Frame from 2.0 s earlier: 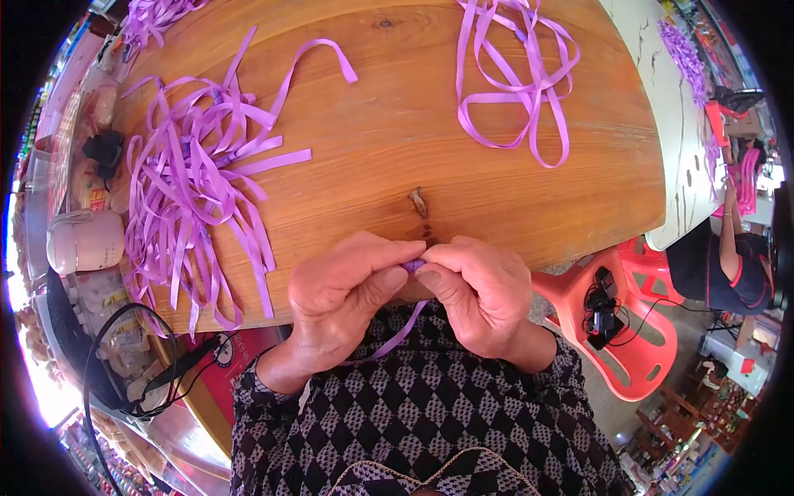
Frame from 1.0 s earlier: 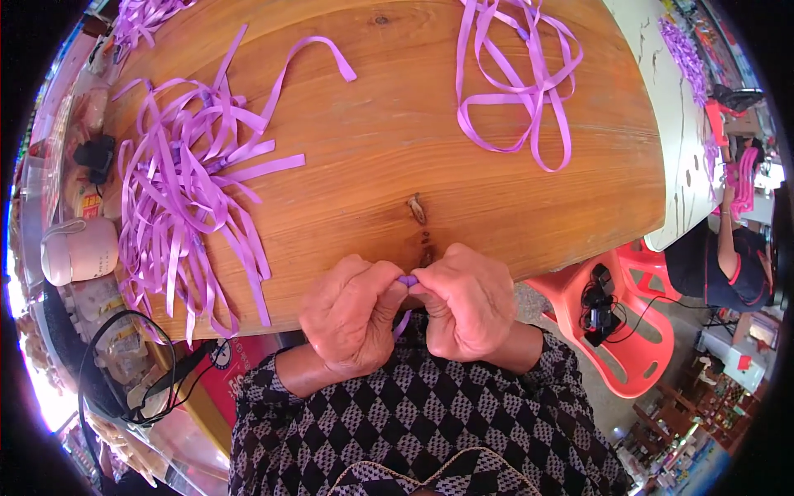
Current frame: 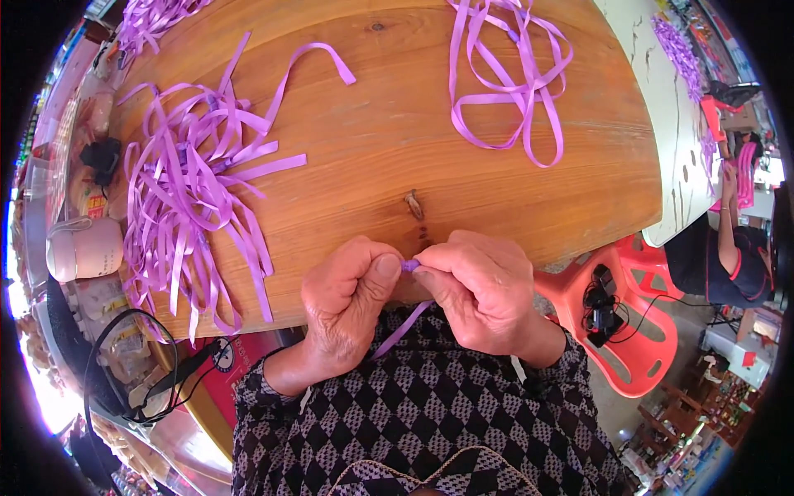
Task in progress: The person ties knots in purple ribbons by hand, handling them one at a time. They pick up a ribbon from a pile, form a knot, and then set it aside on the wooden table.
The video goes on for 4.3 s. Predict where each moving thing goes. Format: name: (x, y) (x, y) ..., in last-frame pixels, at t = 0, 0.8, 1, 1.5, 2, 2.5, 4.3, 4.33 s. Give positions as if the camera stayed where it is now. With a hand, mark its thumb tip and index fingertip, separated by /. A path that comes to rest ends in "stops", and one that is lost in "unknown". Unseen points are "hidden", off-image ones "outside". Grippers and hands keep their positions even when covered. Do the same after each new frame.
purple ribbon: (409, 265) (381, 253) (378, 255) (368, 244) (370, 256) (377, 252) (527, 35) (527, 35)
left hand: (393, 258)/(396, 267) (382, 257)/(386, 263) (386, 263)/(388, 264) (368, 244)/(381, 265) (368, 243)/(381, 264) (371, 241)/(379, 257) (204, 240)/(196, 223) (204, 239)/(194, 223)
right hand: (421, 268)/(427, 262) (398, 269)/(403, 254) (399, 273)/(402, 255) (396, 263)/(397, 243) (401, 275)/(398, 252) (403, 264)/(395, 242) (433, 19)/(420, 9) (403, 44)/(388, 34)

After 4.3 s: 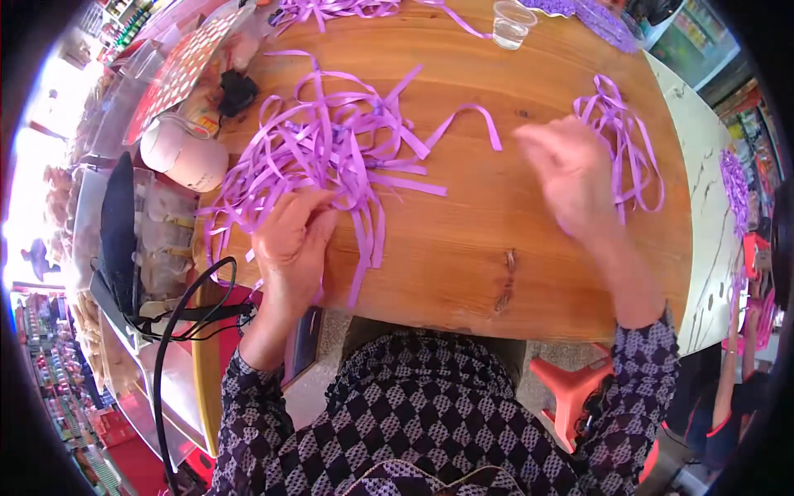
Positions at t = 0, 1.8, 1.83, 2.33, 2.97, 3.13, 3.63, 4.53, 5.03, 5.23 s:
purple ribbon: hidden (493, 209) (484, 203) (439, 154) (469, 222) (456, 206) (425, 197) (418, 201) (480, 267) (467, 244)
purple ribbon: hidden (482, 251) (465, 251) (475, 187) (502, 221) (480, 208) (483, 196) (502, 176) stops
left hand: (333, 212)/(333, 195) (515, 228)/(512, 188) (508, 222)/(505, 199) (322, 115)/(315, 112) (460, 230)/(467, 209) (426, 212)/(430, 200) (407, 203)/(410, 197) (360, 201)/(359, 189) (457, 278)/(461, 262) (420, 239)/(420, 244)
right hand: (546, 140)/(540, 128) (510, 207)/(508, 195) (511, 203)/(509, 192) (529, 205)/(529, 190) (493, 231)/(494, 175) (497, 221)/(494, 182) (514, 183)/(520, 157) (477, 232)/(468, 221) (499, 264)/(501, 257) (515, 254)/(520, 248)

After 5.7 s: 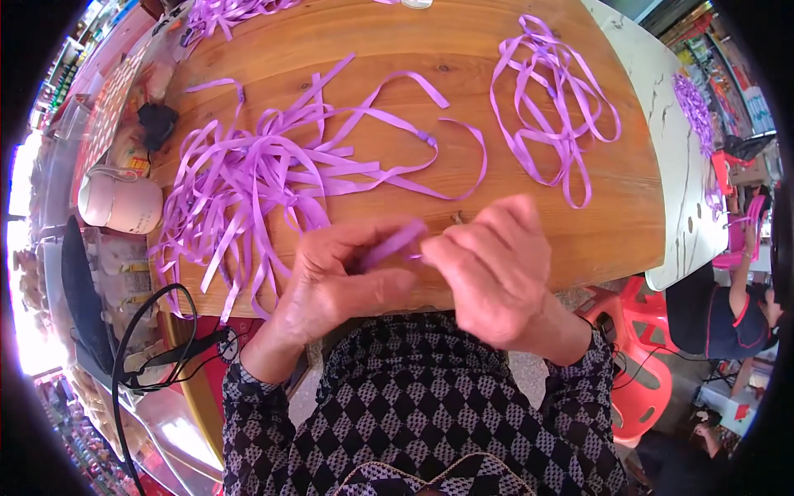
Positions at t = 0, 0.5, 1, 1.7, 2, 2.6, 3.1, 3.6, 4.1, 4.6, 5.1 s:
purple ribbon: (397, 242) (401, 262) (401, 261) (414, 240) (435, 249) (393, 275) (416, 262) (423, 265) (440, 257) (441, 264) (451, 275)
left hand: (408, 279)/(417, 222) (403, 269)/(401, 248) (398, 265)/(392, 247) (410, 243)/(414, 246) (424, 251)/(430, 239) (316, 211)/(316, 189) (405, 272)/(410, 223) (440, 283)/(438, 233) (427, 267)/(425, 258) (434, 263)/(434, 257) (442, 277)/(447, 272)
right hand: (447, 269)/(442, 247) (423, 251)/(422, 236) (412, 274)/(412, 239) (432, 264)/(443, 245) (442, 256)/(450, 246) (446, 296)/(453, 289) (443, 270)/(447, 268) (457, 263)/(459, 263) (468, 258)/(473, 254) (460, 275)/(466, 244) (454, 286)/(464, 262)

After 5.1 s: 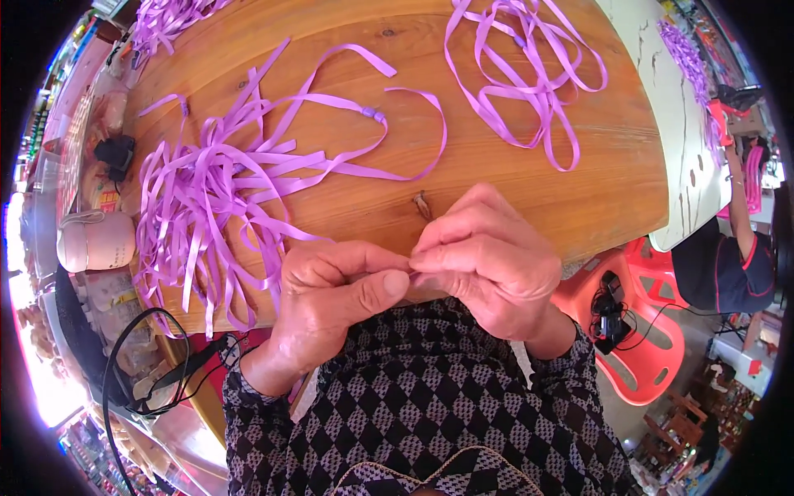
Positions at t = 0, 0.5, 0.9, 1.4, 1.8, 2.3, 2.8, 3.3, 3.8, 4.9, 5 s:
purple ribbon: (412, 272) (397, 282) (410, 275) (408, 263) (403, 263) (405, 276) (406, 275) (404, 266) (407, 269) (174, 249) (184, 183)
left hand: (401, 275)/(410, 267) (396, 278)/(400, 248) (396, 272)/(402, 263) (396, 257)/(405, 247) (393, 266)/(396, 260) (404, 281)/(401, 281) (399, 280)/(402, 273) (396, 275)/(396, 269) (398, 283)/(395, 277) unknown
right hand: (418, 283)/(423, 257) (415, 284)/(421, 268) (422, 276)/(421, 249) (418, 270)/(424, 249) (412, 274)/(415, 234) (410, 287)/(411, 255) (412, 285)/(416, 257) (420, 260)/(421, 249) (433, 255)/(431, 250) (342, 244)/(348, 204) (423, 168)/(424, 161)

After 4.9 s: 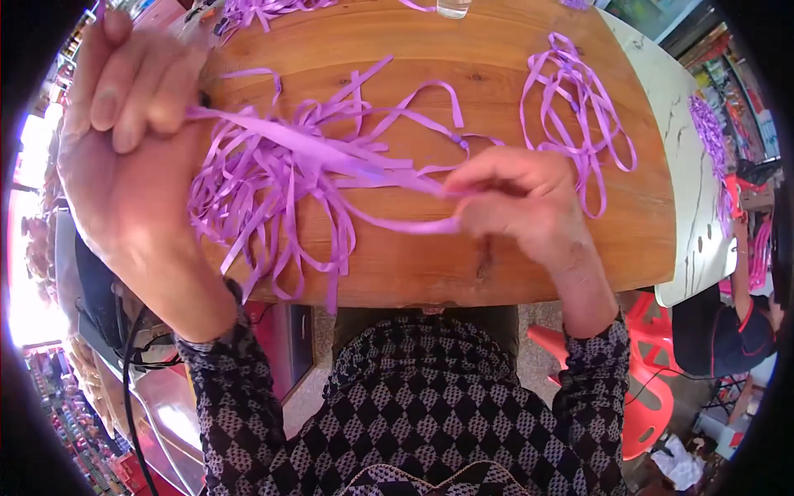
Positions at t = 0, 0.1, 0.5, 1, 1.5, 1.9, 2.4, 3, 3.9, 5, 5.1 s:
purple ribbon: (354, 167) (346, 130) (488, 196) (459, 192) (426, 217) (436, 199) (431, 217) (431, 245) (427, 233) stops
left hand: (96, 33)/(105, 42) (116, 71)/(134, 57) (203, 92)/(177, 76) (447, 185)/(443, 178) (347, 172)/(347, 174) (389, 190)/(385, 196) (421, 210)/(399, 229) (436, 269)/(443, 244) (424, 238)/(417, 228) (360, 130)/(376, 137) (350, 123)/(370, 133)
right hand: (455, 221)/(451, 198) (511, 186)/(505, 184) (544, 192)/(541, 192) (473, 194)/(474, 193) (502, 161)/(504, 135) (472, 199)/(470, 186) (443, 215)/(437, 170) (471, 262)/(465, 233) (444, 255)/(444, 212) (480, 267)/(493, 261) (476, 270)/(490, 265)

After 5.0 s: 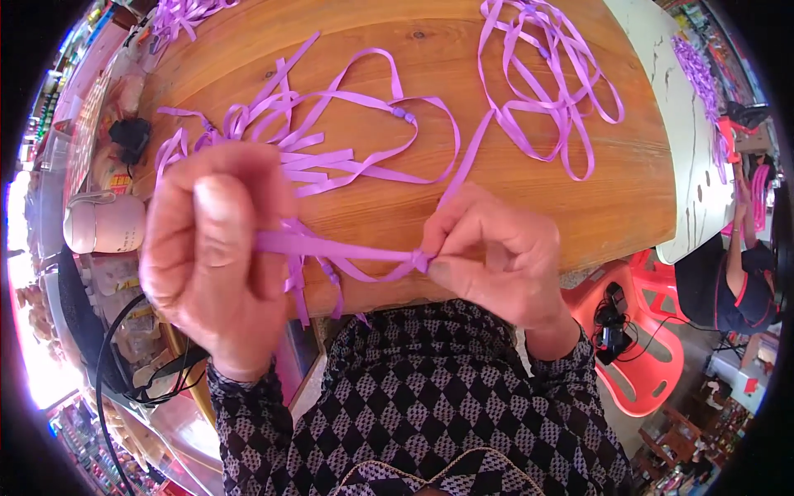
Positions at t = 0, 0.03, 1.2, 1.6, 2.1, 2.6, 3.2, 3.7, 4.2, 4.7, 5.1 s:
purple ribbon: (360, 252) (356, 256) (421, 249) (424, 256) (425, 256) (420, 265) (433, 240) (424, 265) (427, 260) (425, 262) (420, 256)
left hand: (218, 168)/(261, 155) (201, 167)/(249, 154) (408, 254)/(411, 248) (415, 266)/(417, 252) (409, 256)/(412, 247) (406, 272)/(404, 266) (416, 265)/(414, 238) (410, 261)/(409, 260) (411, 262)/(411, 258) (421, 266)/(421, 265) (412, 273)/(411, 270)
right hand: (438, 269)/(452, 261) (435, 272)/(449, 266) (439, 251)/(451, 240) (439, 263)/(455, 246) (429, 278)/(437, 226) (435, 268)/(441, 253) (427, 277)/(436, 262) (422, 285)/(425, 251) (421, 284)/(426, 243) (433, 275)/(440, 256) (428, 277)/(435, 259)

